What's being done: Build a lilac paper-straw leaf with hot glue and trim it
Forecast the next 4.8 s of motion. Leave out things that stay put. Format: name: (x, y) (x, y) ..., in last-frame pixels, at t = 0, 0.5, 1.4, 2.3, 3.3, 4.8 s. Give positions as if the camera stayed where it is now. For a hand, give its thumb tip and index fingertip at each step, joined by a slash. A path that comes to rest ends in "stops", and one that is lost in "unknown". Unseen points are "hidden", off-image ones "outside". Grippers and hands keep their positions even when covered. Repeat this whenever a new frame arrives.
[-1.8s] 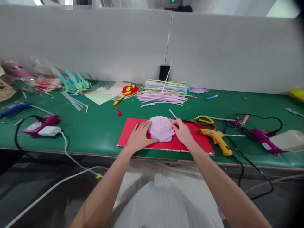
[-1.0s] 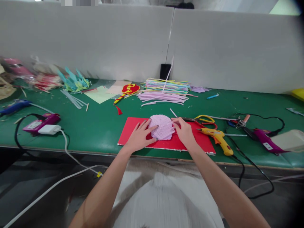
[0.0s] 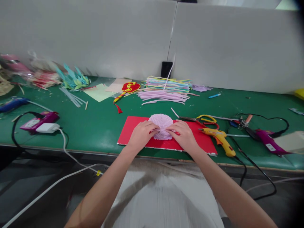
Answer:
lilac paper-straw leaf: (161, 126) (161, 126) (161, 125) (160, 126) (161, 126) (166, 123)
left hand: (158, 131)/(159, 131) (160, 132)/(162, 133) (163, 139)/(165, 141) (158, 134)/(159, 136) (164, 144)/(164, 148) (160, 121)/(161, 122)
right hand: (167, 130)/(165, 132) (166, 132)/(163, 134) (167, 139)/(167, 140) (171, 136)/(169, 138) (173, 137)/(171, 137) (173, 127)/(173, 130)

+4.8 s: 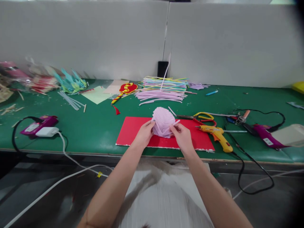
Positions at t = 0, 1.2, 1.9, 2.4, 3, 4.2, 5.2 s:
lilac paper-straw leaf: (163, 122) (161, 119) (162, 117) (160, 116) (160, 115) (161, 122) (159, 123)
left hand: (157, 121)/(158, 121) (155, 122)/(157, 118) (160, 125)/(159, 121) (157, 123)/(157, 120) (156, 122)/(156, 118) (158, 128)/(152, 120) (159, 133)/(160, 134)

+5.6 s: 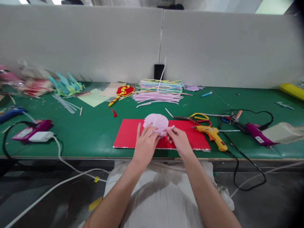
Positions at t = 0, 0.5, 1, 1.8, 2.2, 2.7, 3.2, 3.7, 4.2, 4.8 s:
lilac paper-straw leaf: (156, 125) (156, 125) (156, 124) (156, 125) (156, 125) (156, 126) (157, 124) (156, 120) (151, 119) (149, 117)
left hand: (158, 136)/(160, 137) (159, 138)/(163, 137) (158, 135)/(160, 137) (153, 130)/(153, 130) (155, 130)/(154, 133) (142, 125)/(141, 122) (151, 122)/(148, 118) (146, 119)/(150, 117) (138, 118)/(148, 117) (143, 120)/(146, 117)
right hand: (167, 128)/(164, 132) (167, 128)/(165, 132) (166, 128)/(163, 132) (168, 126)/(166, 129) (161, 131)/(162, 132) (172, 125)/(170, 128) (170, 125)/(169, 128) (166, 126)/(166, 130) (152, 131)/(152, 135) (152, 130)/(153, 134)

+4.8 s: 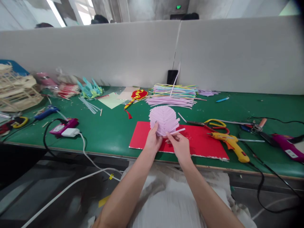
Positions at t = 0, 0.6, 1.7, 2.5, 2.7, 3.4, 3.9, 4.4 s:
lilac paper-straw leaf: (164, 120) (163, 119) (180, 119) (179, 120) (180, 121) (181, 120) (177, 127) (173, 128)
left hand: (158, 122)/(160, 120) (157, 121)/(159, 118) (174, 130)/(171, 124) (179, 135)/(174, 126) (177, 133)/(174, 127) (174, 129)/(172, 128) (166, 130)/(163, 124) (163, 138)/(167, 136)
right hand: (167, 133)/(167, 137) (170, 132)/(171, 132) (181, 130)/(179, 130) (183, 130)/(181, 131) (183, 130)/(182, 131) (184, 130)/(182, 131) (180, 131)/(180, 135) (184, 134)/(189, 130)

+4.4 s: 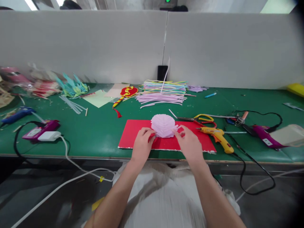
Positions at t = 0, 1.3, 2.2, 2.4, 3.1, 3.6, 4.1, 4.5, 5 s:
left hand: (154, 136)/(157, 134) (162, 135)/(163, 137) (158, 136)/(161, 137) (159, 135)/(161, 135) (151, 127)/(152, 132) (145, 125)/(145, 122) (149, 127)/(149, 122) (152, 130)/(152, 122) (153, 130)/(152, 122)
right hand: (174, 131)/(179, 127) (168, 133)/(167, 135) (170, 131)/(165, 134) (171, 130)/(165, 132) (173, 130)/(168, 131) (171, 130)/(167, 132) (173, 133)/(168, 134) (172, 134)/(168, 133) (179, 131)/(178, 130)

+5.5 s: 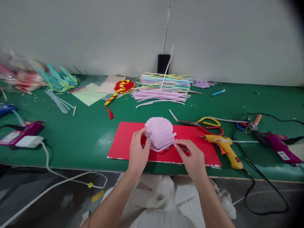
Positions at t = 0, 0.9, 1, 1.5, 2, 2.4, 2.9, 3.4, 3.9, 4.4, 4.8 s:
left hand: (146, 139)/(147, 131) (144, 138)/(146, 131) (147, 141)/(147, 130) (155, 160)/(152, 143) (155, 164)/(157, 148) stops
right hand: (179, 146)/(175, 145) (166, 150)/(160, 150) (167, 151)/(160, 150) (163, 151)/(156, 149) (171, 153)/(160, 149) (173, 154)/(164, 148) (173, 155)/(165, 147) (173, 155)/(164, 147) (170, 157)/(163, 146) stops

